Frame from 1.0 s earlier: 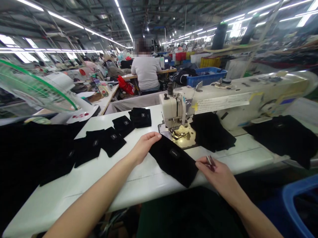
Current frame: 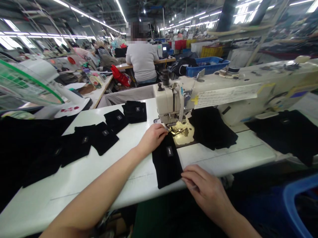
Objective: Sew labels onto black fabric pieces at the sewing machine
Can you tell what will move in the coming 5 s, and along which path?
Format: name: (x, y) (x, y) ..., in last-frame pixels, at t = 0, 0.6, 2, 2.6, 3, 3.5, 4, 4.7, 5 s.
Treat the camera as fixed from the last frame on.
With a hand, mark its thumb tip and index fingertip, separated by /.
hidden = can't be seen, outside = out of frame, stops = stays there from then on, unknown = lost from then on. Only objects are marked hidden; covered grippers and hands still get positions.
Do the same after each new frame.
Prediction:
black fabric piece with label: (166, 160) (166, 159) (164, 146) (160, 130) (154, 120) (152, 117) (150, 128) (132, 150) (125, 109)
small metal thread snips: (194, 180) (191, 185) (187, 178) (176, 151) (177, 153) (178, 155) hidden hidden hidden
left hand: (167, 133)/(168, 135) (166, 132)/(168, 134) (175, 176)/(180, 169) (170, 152)/(174, 148) (166, 141)/(170, 138) (165, 136)/(169, 134) (159, 145)/(162, 140) (136, 172)/(142, 165) (131, 125)/(136, 125)
right hand: (188, 179)/(181, 178) (189, 178)/(180, 177) (189, 175)/(179, 169) (180, 151)/(173, 148) (177, 145)/(172, 141) (181, 153)/(175, 148) (168, 157)/(165, 157) (132, 123)/(132, 124) (116, 101)/(121, 96)

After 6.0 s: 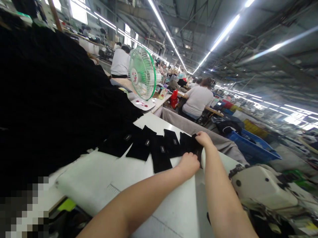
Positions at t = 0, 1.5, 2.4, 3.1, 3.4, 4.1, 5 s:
black fabric piece with label: (194, 145) (187, 136) (180, 163) (159, 163) (163, 160) (148, 146) (135, 165)
left hand: (197, 164)/(196, 165) (194, 156)/(194, 157) (169, 180)/(171, 175) (154, 189)/(156, 184) (151, 179)/(152, 176) (131, 164)/(133, 159) (135, 162)/(137, 140)
right hand: (194, 136)/(196, 134) (183, 130)/(185, 129) (182, 151)/(185, 150) (158, 144)/(160, 142) (161, 140)/(162, 138) unknown

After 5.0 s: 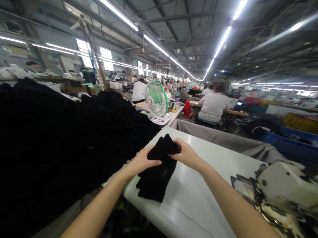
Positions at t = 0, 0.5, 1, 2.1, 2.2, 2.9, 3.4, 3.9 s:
black fabric piece with label: (161, 165) (195, 190) (215, 209) (239, 233) (238, 230) (232, 226) stops
left hand: (161, 162)/(160, 147) (189, 202)/(188, 188) (204, 219)/(203, 204) outside/(220, 217) outside/(219, 217) (223, 237)/(218, 216) (222, 237)/(218, 217) (222, 237)/(219, 219)
right hand: (169, 155)/(171, 145) (217, 199)/(212, 195) outside outside outside outside outside outside

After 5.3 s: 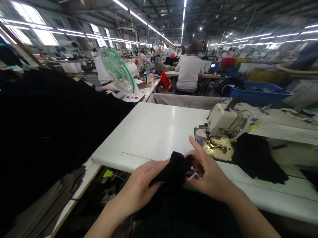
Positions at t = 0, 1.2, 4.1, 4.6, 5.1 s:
black fabric piece with label: (173, 172) (166, 165) outside hidden hidden
small metal thread snips: (194, 174) (187, 177) hidden hidden (175, 162)
left hand: (158, 179)/(171, 161) (156, 171)/(158, 154) outside unknown
right hand: (190, 177)/(186, 140) (183, 172)/(180, 173) unknown

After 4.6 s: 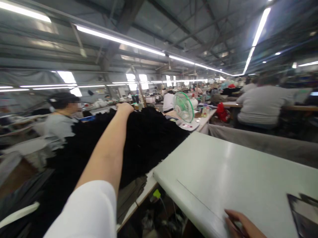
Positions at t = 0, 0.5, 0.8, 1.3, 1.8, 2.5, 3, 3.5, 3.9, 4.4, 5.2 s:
small metal thread snips: hidden (255, 234) hidden hidden hidden hidden hidden outside outside outside outside

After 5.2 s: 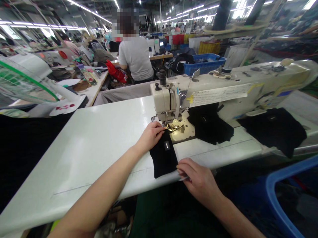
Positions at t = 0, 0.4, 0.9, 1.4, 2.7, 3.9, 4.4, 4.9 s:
black fabric piece with label: (164, 153) (165, 152) (162, 145) (161, 138) (153, 118) (139, 118) (116, 133) (116, 133)
black fabric piece with label: (210, 126) (210, 126) (210, 126) (210, 126) (207, 124) (190, 148) (160, 161) (164, 161)
small metal thread snips: (183, 177) (182, 174) (184, 181) (192, 155) (217, 110) (212, 146) (188, 189) (197, 171)
left hand: (164, 131)/(168, 130) (162, 133)/(167, 131) (170, 178)/(178, 168) (173, 167)/(175, 158) (166, 139)/(168, 134) (154, 135)/(154, 129) (161, 145)/(171, 147) (158, 135)/(159, 138)
right hand: (185, 172)/(176, 171) (185, 172)/(178, 171) (186, 176)/(177, 169) (191, 153)/(183, 149) (216, 112)/(216, 110) (193, 142)/(193, 140) (182, 173)/(168, 183) (183, 166)/(182, 169)

